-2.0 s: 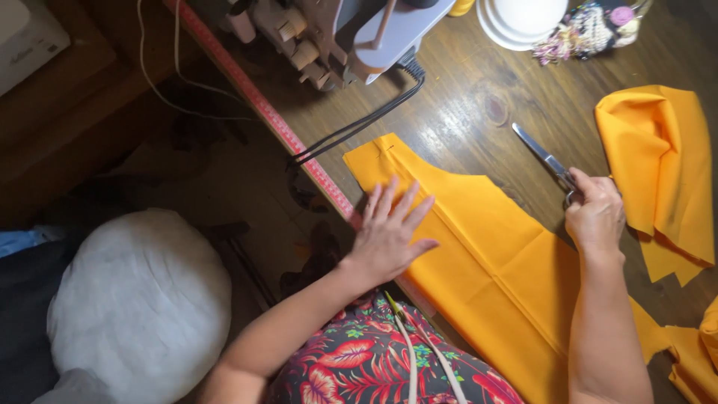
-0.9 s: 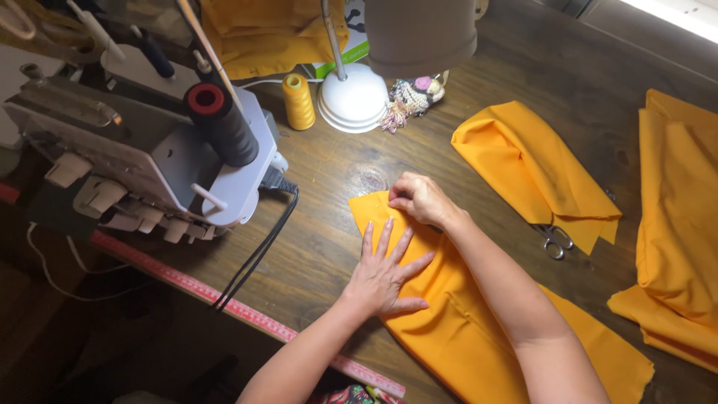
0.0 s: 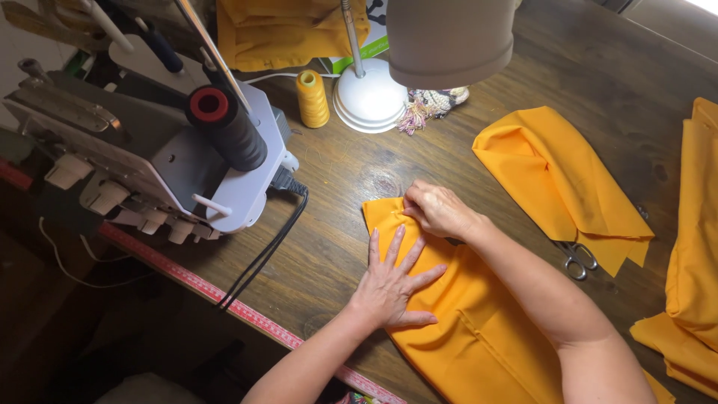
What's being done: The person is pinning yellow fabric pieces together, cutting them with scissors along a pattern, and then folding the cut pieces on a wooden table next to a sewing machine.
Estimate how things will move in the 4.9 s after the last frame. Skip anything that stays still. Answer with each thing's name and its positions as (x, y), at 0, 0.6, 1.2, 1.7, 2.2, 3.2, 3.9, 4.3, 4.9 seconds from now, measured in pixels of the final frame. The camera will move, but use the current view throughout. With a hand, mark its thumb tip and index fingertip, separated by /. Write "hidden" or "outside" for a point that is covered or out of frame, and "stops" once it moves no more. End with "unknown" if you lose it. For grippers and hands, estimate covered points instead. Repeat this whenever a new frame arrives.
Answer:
yellow fabric panel with straight crease: (482, 331) (482, 331) (486, 327) (486, 309) (483, 330) (555, 360) (435, 390) outside outside
left hand: (435, 324)/(444, 271) (434, 322)/(446, 267) (435, 304)/(437, 244) (440, 294)/(446, 272) (429, 356)/(431, 339) (458, 360)/(465, 356) (451, 334)/(455, 314) (426, 321)/(429, 298) outside
right hand: (405, 211)/(414, 208) (464, 87)/(458, 79) (506, 310)/(525, 297) (528, 350)/(556, 339) (554, 353)/(565, 355) outside outside (493, 371)/(507, 359) outside

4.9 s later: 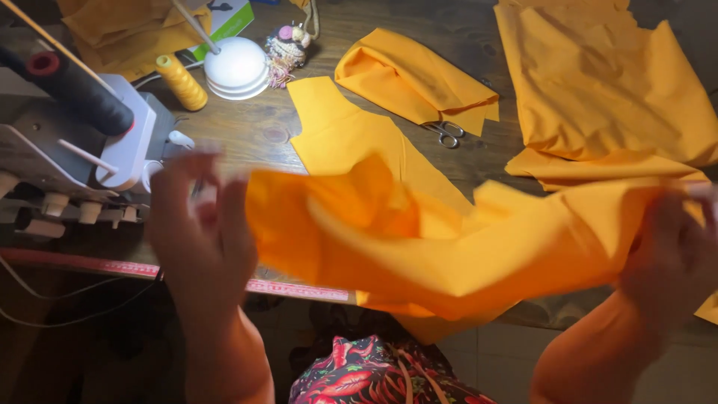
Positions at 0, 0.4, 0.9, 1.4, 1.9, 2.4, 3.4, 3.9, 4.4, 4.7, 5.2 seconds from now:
yellow fabric panel with straight crease: (438, 241) (458, 141) (378, 243) (380, 242) (383, 247) (385, 247) (375, 248) (381, 233) (372, 231) stops
left hand: (236, 171)/(224, 156) (244, 110)/(216, 114) (282, 258)/(271, 251) (287, 261)/(280, 247) (369, 250)/(371, 241) (378, 250)/(370, 242) (351, 223)/(365, 221) (353, 213)/(354, 205) (351, 204)/(358, 201) (351, 201)/(357, 196) (355, 193)/(365, 188)
right hand: (665, 191)/(668, 195) (687, 157)/(685, 140) (497, 282)/(509, 280) (473, 249)/(484, 251) (396, 257)/(397, 243) (391, 251)/(396, 243) (368, 248)/(371, 246) (359, 241)/(364, 244) (354, 236)/(359, 239) stops

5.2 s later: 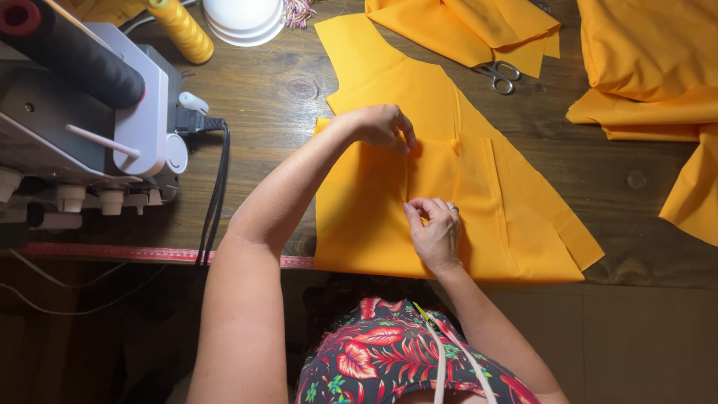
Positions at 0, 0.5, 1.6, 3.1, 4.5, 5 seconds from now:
yellow fabric panel with straight crease: (426, 193) (428, 192) (435, 197) (580, 52) (421, 191) (416, 201)
left hand: (404, 153)/(415, 147) (402, 152)/(405, 148) (457, 219)/(450, 208) unknown
right hand: (405, 207)/(409, 209) (407, 208)/(410, 209) (463, 208)/(458, 197) outside (429, 67)/(429, 58) (468, 21)/(474, 8)

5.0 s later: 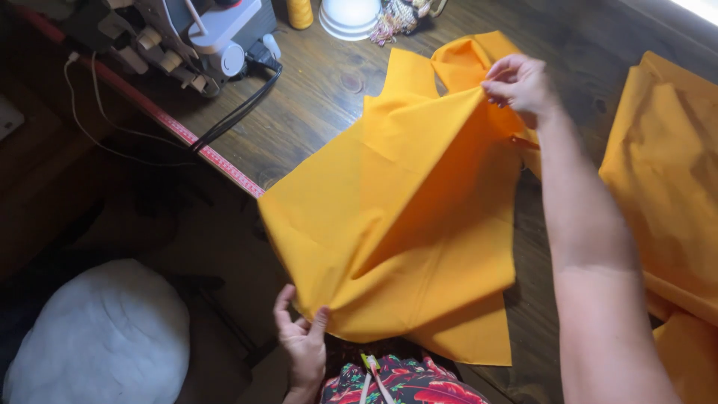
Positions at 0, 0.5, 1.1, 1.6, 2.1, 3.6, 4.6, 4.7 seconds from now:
yellow fabric panel with straight crease: (376, 213) (526, 218) (604, 246) (563, 239) stops
yellow fabric panel with diagonal crease: (466, 325) (466, 325) (466, 325) (416, 214) (373, 153) (345, 129) stops
yellow fabric panel with thin wrinkles: (466, 58) (466, 58) (466, 58) (466, 58) (484, 57) (526, 135) (440, 191) (438, 187)
left hand: (325, 308)/(290, 290) (385, 319)/(384, 315) (531, 381)/(517, 373) (367, 224)/(353, 198) (359, 170)/(354, 139) (389, 236)/(387, 235) (344, 240)/(340, 227) (345, 240)/(339, 229)

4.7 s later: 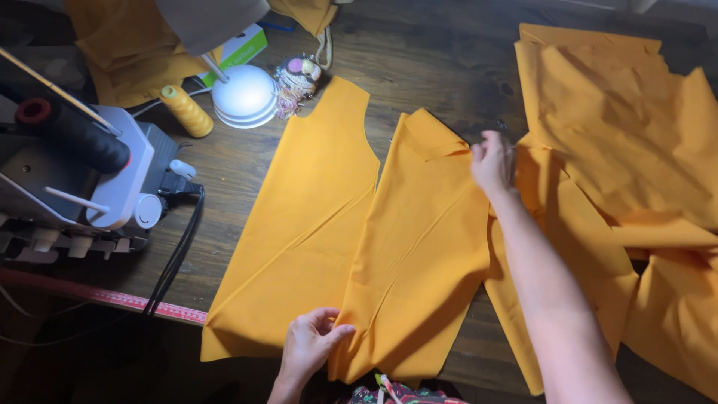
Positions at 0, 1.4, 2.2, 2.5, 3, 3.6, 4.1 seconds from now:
yellow fabric panel with straight crease: (583, 258) (583, 258) (583, 258) (545, 250) (442, 285) (464, 258) (462, 233)
yellow fabric panel with thin wrinkles: (417, 247) (304, 226) (300, 216) (302, 201) stops
plain yellow fabric panel: (675, 286) (675, 286) (675, 286) (675, 286) (675, 286) (675, 286) (693, 296)
left hand: (352, 328)/(339, 315) (222, 330)/(217, 330) (321, 225)/(300, 190) (322, 229)/(303, 191) (423, 293)/(429, 248) (450, 325)/(446, 272) (445, 312)/(440, 263)
right hand: (479, 145)/(483, 132) (359, 100)/(371, 107) (348, 182)/(365, 150) (492, 274)/(533, 257) (460, 267)/(488, 242) (484, 114)/(508, 86) (638, 342)/(630, 329)

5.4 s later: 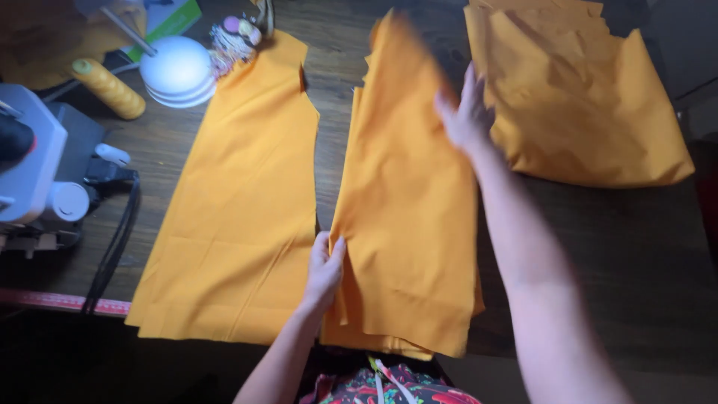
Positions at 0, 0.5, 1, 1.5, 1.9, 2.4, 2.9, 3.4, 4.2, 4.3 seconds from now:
plain yellow fabric panel: (406, 202) (393, 207) (394, 219) (398, 218) (394, 193) (392, 198) (396, 212) (411, 251) (418, 212) (421, 226)
left hand: (344, 238)/(347, 238) (348, 252)/(350, 234) (353, 263)/(346, 265) (342, 267)/(330, 273) (346, 266)/(339, 271) (344, 243)/(319, 219) (364, 195)/(360, 198) (361, 208)/(357, 206) (370, 164)/(361, 160) (369, 228)/(367, 217)
right hand: (439, 99)/(470, 68) (426, 206)/(447, 188) (428, 226)/(448, 208) (424, 133)/(433, 124) (389, 79)/(396, 47) (416, 147)/(447, 119) (425, 213)/(445, 214) (468, 228)/(489, 205) (481, 184)/(483, 170) (494, 227)/(490, 217)

